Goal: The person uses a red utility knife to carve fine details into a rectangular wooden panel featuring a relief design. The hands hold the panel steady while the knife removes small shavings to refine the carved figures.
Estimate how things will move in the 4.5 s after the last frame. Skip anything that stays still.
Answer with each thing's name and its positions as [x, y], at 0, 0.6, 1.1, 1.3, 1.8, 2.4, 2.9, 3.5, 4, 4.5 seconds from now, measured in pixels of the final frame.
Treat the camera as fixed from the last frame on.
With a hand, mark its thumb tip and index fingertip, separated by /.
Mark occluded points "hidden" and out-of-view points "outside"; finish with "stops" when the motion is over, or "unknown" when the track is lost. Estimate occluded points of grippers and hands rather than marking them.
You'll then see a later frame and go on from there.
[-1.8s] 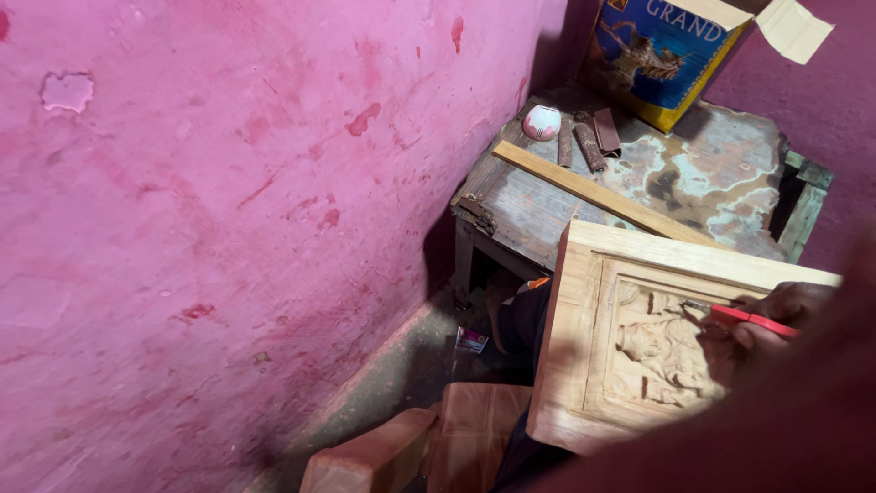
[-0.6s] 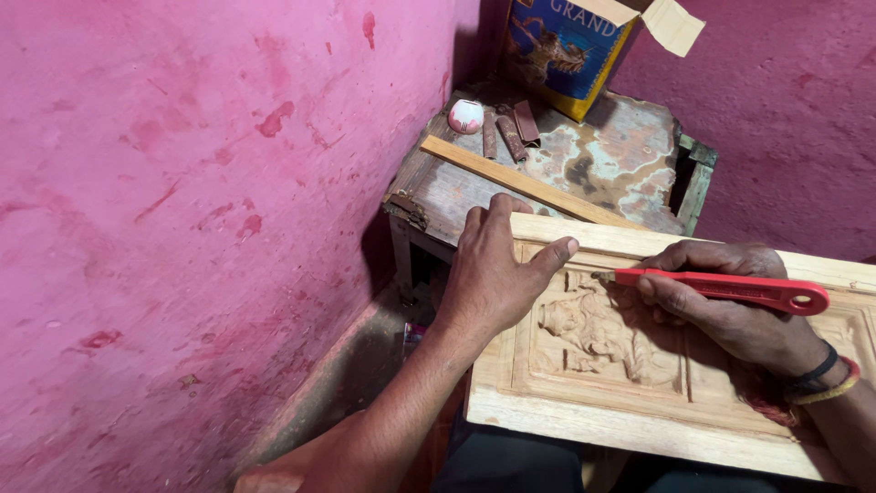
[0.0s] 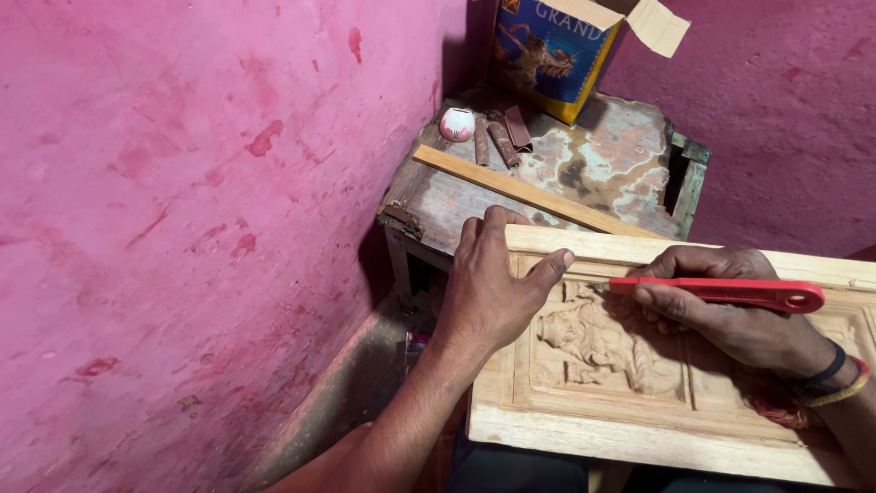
red utility knife: [709, 290] [712, 299] [719, 308] [716, 311] [714, 307] [715, 315] [714, 313] [719, 311] [719, 311] [717, 304]
right hand: [654, 290]/[643, 291] [658, 299]/[642, 297] [644, 305]/[642, 294] [630, 314]/[636, 301] [625, 318]/[626, 298] [625, 317]/[633, 305] [631, 313]/[636, 302] [630, 319]/[629, 316] [625, 320]/[633, 316] [634, 310]/[631, 296]

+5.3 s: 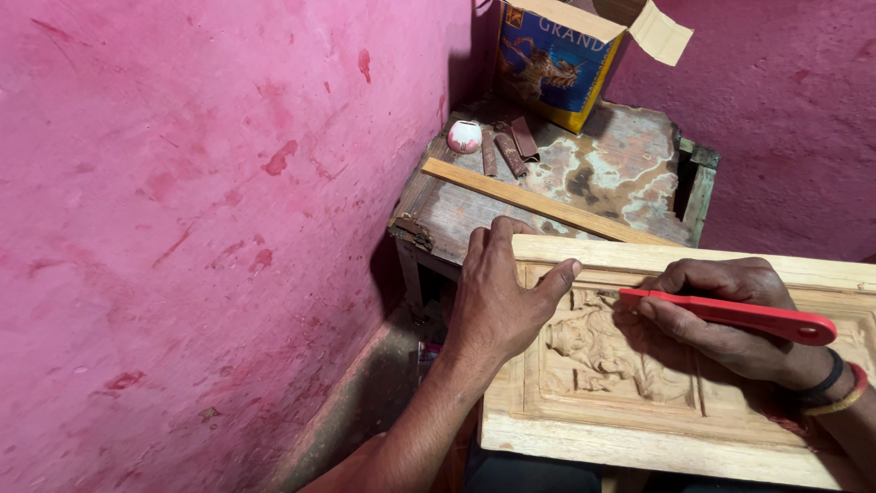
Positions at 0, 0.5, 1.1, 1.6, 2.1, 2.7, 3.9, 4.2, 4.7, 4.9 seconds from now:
right hand: [647, 312]/[643, 314] [638, 331]/[641, 310] [645, 308]/[636, 299] [630, 332]/[630, 315] [647, 311]/[641, 307] [632, 324]/[641, 308] [642, 321]/[640, 308] [636, 332]/[647, 312] [641, 326]/[645, 309] [634, 322]/[635, 316]

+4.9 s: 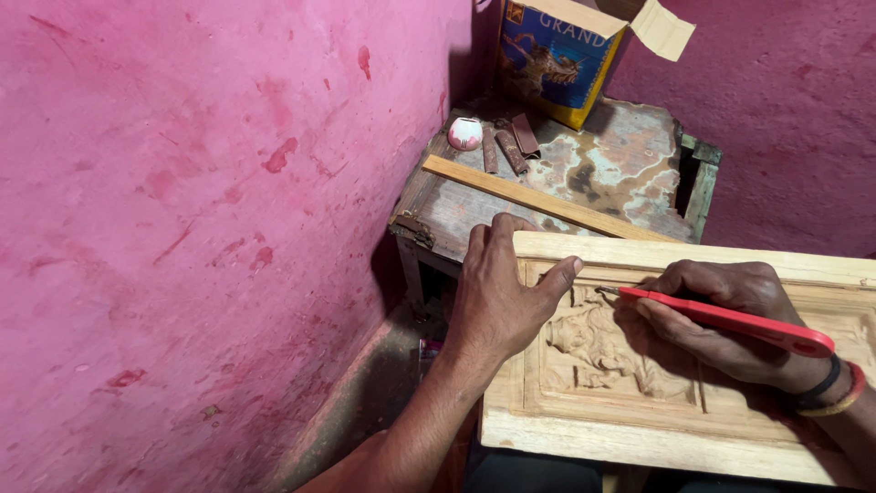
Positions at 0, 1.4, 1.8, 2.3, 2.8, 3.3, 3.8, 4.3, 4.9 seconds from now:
red utility knife: [719, 318] [720, 301] [717, 282] [735, 280] [723, 283] [706, 272] [693, 243] [710, 268] [701, 256]
right hand: [636, 317]/[636, 311] [651, 303]/[645, 295] [651, 289]/[644, 292] [659, 281]/[640, 277] [665, 295]/[652, 283] [648, 290]/[625, 283] [644, 264]/[628, 270] [653, 286]/[640, 292] [643, 285]/[635, 288]

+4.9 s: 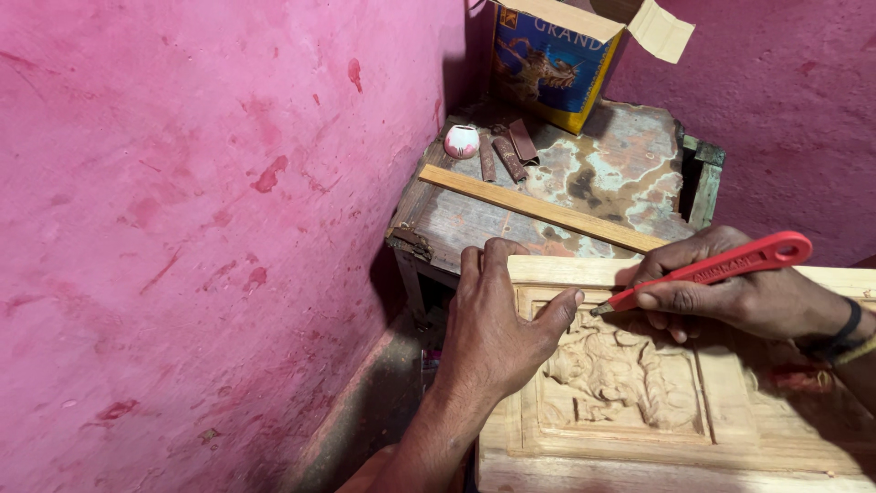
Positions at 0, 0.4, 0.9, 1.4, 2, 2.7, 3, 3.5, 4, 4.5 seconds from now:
red utility knife: [704, 273] [706, 276] [719, 306] [707, 381] [779, 254] [734, 329] [723, 316] [709, 295] [709, 276] [749, 266]
carved wooden panel: [702, 386] [701, 386] [701, 385] [702, 383] [697, 373] [677, 338] [686, 350] [683, 361] [683, 362] [688, 369]
left hand: [573, 298]/[517, 255] [572, 297]/[518, 256] [573, 296]/[517, 256] [573, 295]/[518, 255] [578, 300]/[520, 251] [560, 314]/[512, 260] [563, 304]/[507, 253] [562, 304]/[517, 251] [562, 303]/[513, 252] [569, 305]/[512, 252]
right hand: [643, 303]/[635, 306] [649, 301]/[633, 298] [654, 340]/[632, 317] [671, 366]/[640, 316] [754, 231]/[731, 258] [671, 339]/[662, 329] [659, 322]/[650, 315] [647, 302]/[636, 304] [653, 283]/[647, 301] [715, 244]/[667, 256]

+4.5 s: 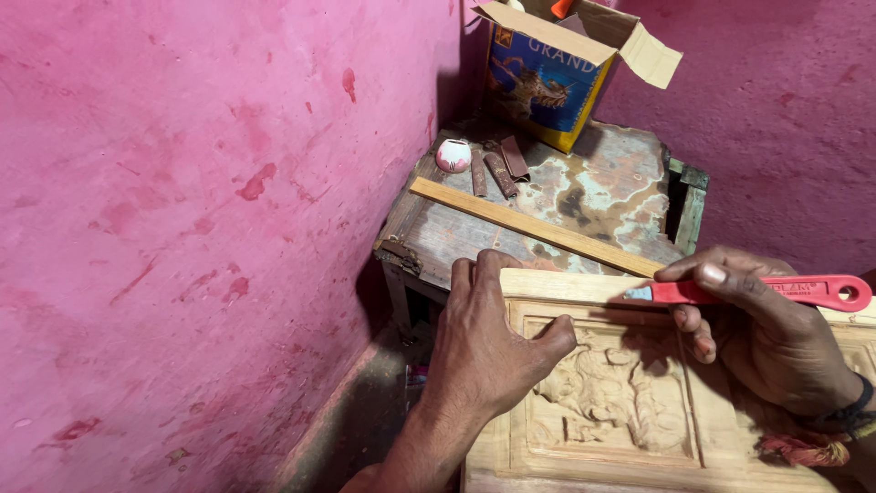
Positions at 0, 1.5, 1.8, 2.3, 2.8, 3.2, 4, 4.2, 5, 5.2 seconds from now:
red utility knife: [750, 292] [747, 311] [743, 320] [767, 357] [742, 386] [735, 390] [745, 399] [746, 400] [752, 402] [746, 389]
right hand: [715, 268]/[667, 279] [688, 307]/[661, 308] [682, 326]/[659, 320] [694, 356]/[674, 346] [685, 388]/[662, 373] [678, 385]/[659, 371] [668, 389]/[663, 386] [670, 390]/[659, 380] [660, 409]/[674, 394] [677, 377]/[652, 354]

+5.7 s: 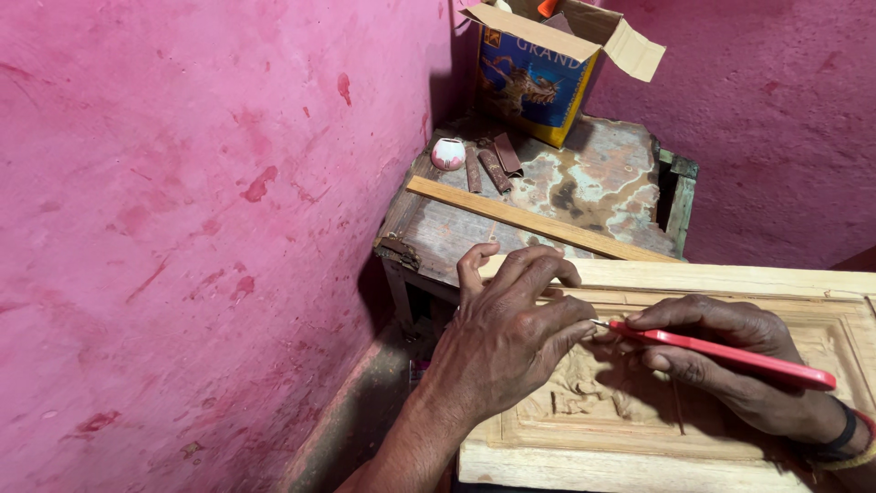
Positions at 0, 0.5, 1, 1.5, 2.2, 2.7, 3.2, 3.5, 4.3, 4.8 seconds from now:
red utility knife: [717, 352] [746, 327] [745, 334] [731, 329] [723, 325] [720, 329] [726, 346] [724, 345] [726, 390] [719, 378]
left hand: [588, 339]/[585, 318] [558, 292]/[536, 292] [542, 290]/[527, 265] [543, 290]/[522, 262] [544, 294]/[522, 263] [548, 298]/[524, 265] stops
right hand: [663, 354]/[639, 329] [683, 305]/[664, 312] [683, 346]/[657, 330] [668, 342]/[654, 329] [659, 349]/[648, 332] [662, 349]/[647, 336] [656, 351]/[645, 336] [658, 341]/[628, 337] [634, 358]/[627, 334] [618, 384]/[619, 357]

